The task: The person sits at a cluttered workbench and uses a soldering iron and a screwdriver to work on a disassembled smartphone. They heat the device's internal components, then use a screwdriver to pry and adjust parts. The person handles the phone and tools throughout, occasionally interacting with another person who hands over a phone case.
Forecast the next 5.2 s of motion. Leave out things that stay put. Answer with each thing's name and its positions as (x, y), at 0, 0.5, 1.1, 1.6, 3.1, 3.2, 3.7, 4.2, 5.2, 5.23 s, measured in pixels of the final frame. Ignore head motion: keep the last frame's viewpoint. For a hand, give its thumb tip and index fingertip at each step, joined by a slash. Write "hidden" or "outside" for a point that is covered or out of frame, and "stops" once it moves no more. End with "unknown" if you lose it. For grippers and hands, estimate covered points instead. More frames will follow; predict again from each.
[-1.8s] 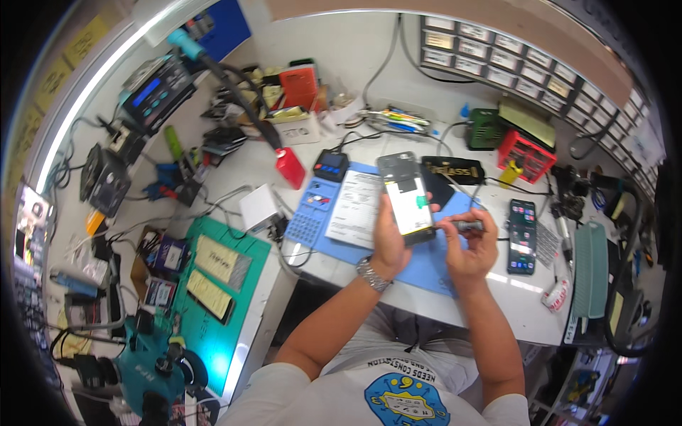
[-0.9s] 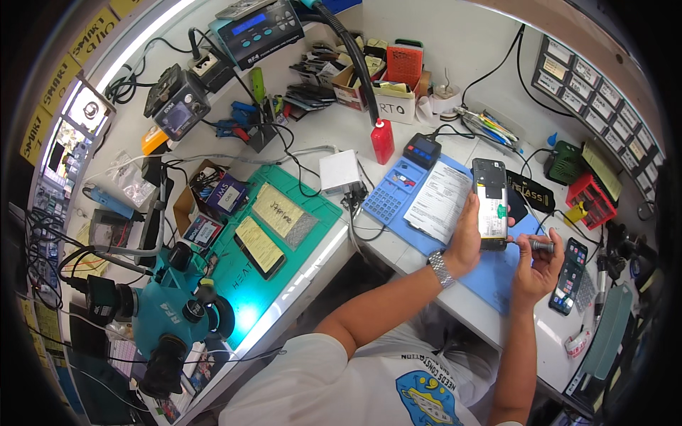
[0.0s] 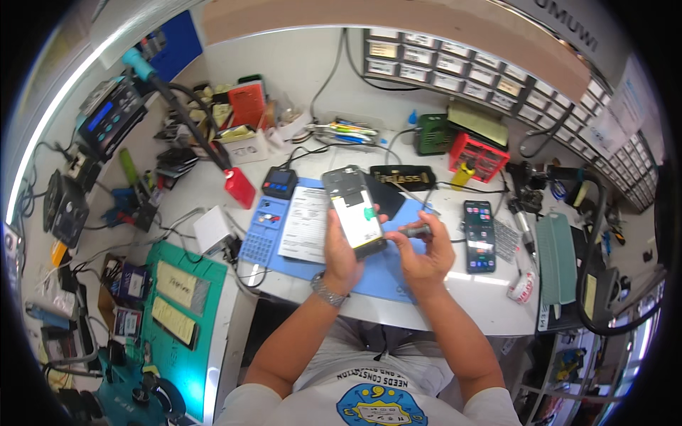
opened smartphone without back cover: (355, 211) (362, 207) (363, 206) (363, 206) (387, 236) (387, 237) (390, 237) (393, 249) (377, 267) (377, 267)
small grey precision screwdriver: (412, 230) (415, 227) (411, 227) (412, 227) (433, 215) (433, 215) (424, 213) (421, 222) (398, 236) (398, 236)
left hand: (328, 210)/(363, 197) (338, 205)/(360, 190) (338, 205)/(361, 191) (340, 206)/(360, 191) (390, 241)/(389, 226) (392, 242)/(392, 227) (394, 243)/(393, 228) (399, 247)/(397, 235) (382, 267)/(383, 256) (382, 266)/(382, 255)
right hand: (391, 234)/(418, 214) (403, 233)/(423, 206) (398, 234)/(425, 204) (394, 236)/(426, 205) (415, 219)/(445, 195) (415, 218)/(444, 197) (411, 226)/(434, 206) (412, 231)/(433, 202) (391, 246)/(408, 207) (390, 246)/(408, 207)

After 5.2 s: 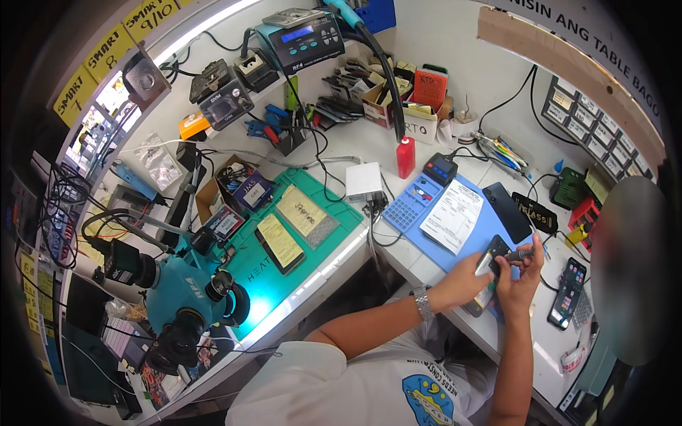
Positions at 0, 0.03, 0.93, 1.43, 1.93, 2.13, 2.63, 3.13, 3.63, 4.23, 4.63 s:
opened smartphone without back cover: (487, 275) (487, 275) (472, 274) (473, 275) (474, 275) (475, 275) (476, 277) stops
small grey precision screwdriver: (516, 256) (515, 256) (525, 248) (523, 248) (524, 249) (524, 248) (522, 250) (530, 253) (525, 250) (522, 250) (518, 249)
left hand: (493, 276)/(494, 268) (492, 275)/(494, 267) (475, 276)/(477, 268) (476, 278)/(478, 269) (477, 280)/(479, 270) (477, 280)/(480, 269) (480, 282)/(484, 268) (488, 285)/(493, 271) (483, 286)/(486, 274) stops
right hand: (504, 262)/(535, 234) (504, 262)/(535, 234) (511, 253)/(546, 232) (507, 251)/(538, 233) (508, 249)/(539, 234) (506, 250)/(537, 235) (503, 252)/(537, 237) (515, 252)/(545, 238) (507, 248)/(536, 234) (505, 248)/(533, 235) (501, 250)/(531, 231)

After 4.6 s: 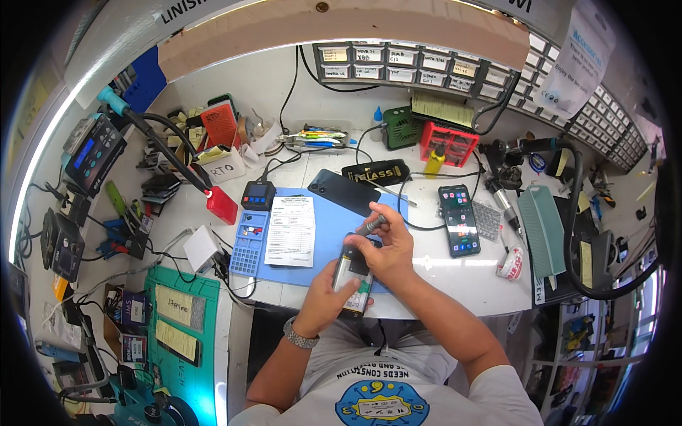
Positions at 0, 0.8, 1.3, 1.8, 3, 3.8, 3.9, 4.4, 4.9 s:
small grey precision screwdriver: (372, 225) (376, 218) (376, 220) (367, 231) (356, 235) (376, 219) (377, 218) (374, 223) (375, 225)
right hand: (357, 236)/(374, 201) (360, 230)/(379, 196) (358, 235)/(376, 199) (354, 241)/(364, 212) (352, 243)/(355, 213) (363, 231)/(379, 191) (362, 231)/(382, 192) (360, 236)/(377, 199) (358, 238)/(375, 202)

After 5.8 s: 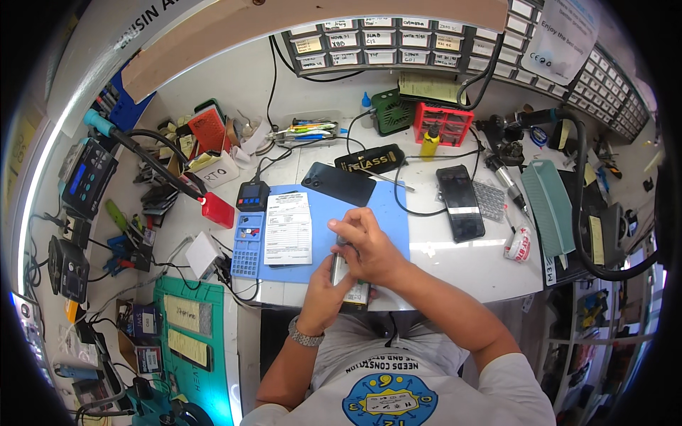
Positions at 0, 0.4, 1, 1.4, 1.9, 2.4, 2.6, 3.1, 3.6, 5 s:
opened smartphone without back cover: (352, 275) (350, 270) (350, 267) (350, 267) (348, 268) (343, 266) (339, 264) (339, 264) (316, 256) (326, 196)
small grey precision screwdriver: (342, 234) (358, 221) (369, 213) (377, 207) (389, 203) (385, 209) (373, 211) (371, 210) (378, 188) hidden
thin metal pry tool: (390, 180) (390, 180) (390, 180) (390, 180) (390, 180) (390, 180) (390, 180) (390, 180) (390, 180) (411, 152)
left hand: (356, 272)/(354, 257) (356, 271)/(355, 257) (354, 271)/(354, 258) (354, 271)/(354, 258) (352, 271)/(352, 259) (347, 269)/(345, 256) (342, 265)/(342, 253) (342, 264)/(343, 254) (302, 259)/(309, 241) (332, 187)/(321, 184)
right hand: (341, 248)/(326, 224) (348, 243)/(351, 199) (356, 232)/(372, 185) (361, 226)/(382, 179) (362, 223)/(381, 178) (369, 219)/(378, 181) (362, 223)/(368, 184) (358, 228)/(374, 183) (356, 225)/(361, 191) (370, 175)/(377, 170)

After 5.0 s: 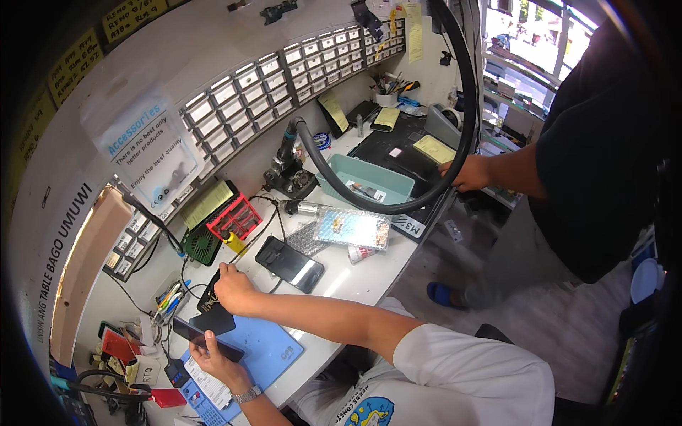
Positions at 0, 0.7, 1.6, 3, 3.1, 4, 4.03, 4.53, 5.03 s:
opened smartphone without back cover: (208, 340) (206, 341) (202, 349) (199, 362) (198, 357) (207, 358) (206, 359) (217, 361) (224, 363)
thin metal pry tool: (234, 259) (229, 277) (240, 317) (239, 332) (251, 312) (266, 317) (267, 317) (276, 320) (281, 329)
left hand: (205, 333)/(200, 334) (206, 330)/(198, 341) (202, 337)/(194, 347) (203, 342)/(205, 343) (200, 340)/(200, 340) (208, 341)/(212, 341) (208, 341)/(212, 340) (221, 345)/(210, 348) (215, 353)/(216, 350)
right hand: (227, 297)/(229, 289) (226, 284)/(227, 279) (233, 334)/(234, 325) (227, 336)/(236, 333) (224, 337)/(233, 332) (240, 344)/(243, 337) (240, 344)/(244, 337) (245, 341)/(255, 338) (251, 344)/(246, 339)

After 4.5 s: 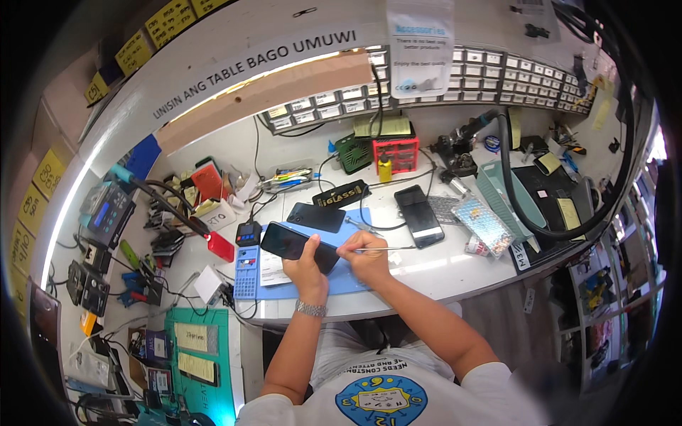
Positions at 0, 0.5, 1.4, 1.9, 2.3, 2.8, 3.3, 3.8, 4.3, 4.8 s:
opened smartphone without back cover: (299, 247) (306, 253) (308, 259) (317, 251) (306, 231) (320, 209) (338, 208) (337, 205) (309, 230) (299, 230)
thin metal pry tool: (382, 249) (389, 256) (388, 276) (403, 260) (408, 231) (401, 209) (395, 191) (382, 179) (361, 201) (358, 191)
left hand: (316, 237)/(303, 233) (307, 239)/(308, 238) (312, 246)/(310, 246) (339, 240)/(328, 239) (317, 218)/(309, 224) (329, 211)/(320, 204) (347, 217)/(346, 213) (342, 211)/(329, 200) (320, 234)/(312, 219) (308, 237)/(301, 225)
right hand: (338, 249)/(349, 251) (348, 252)/(347, 246) (348, 265)/(356, 264) (365, 250)/(370, 252) (383, 228)/(379, 220) (357, 224)/(349, 229) (374, 202)/(369, 203) (365, 194)/(368, 200) (335, 221)/(349, 219) (325, 222)/(347, 217)

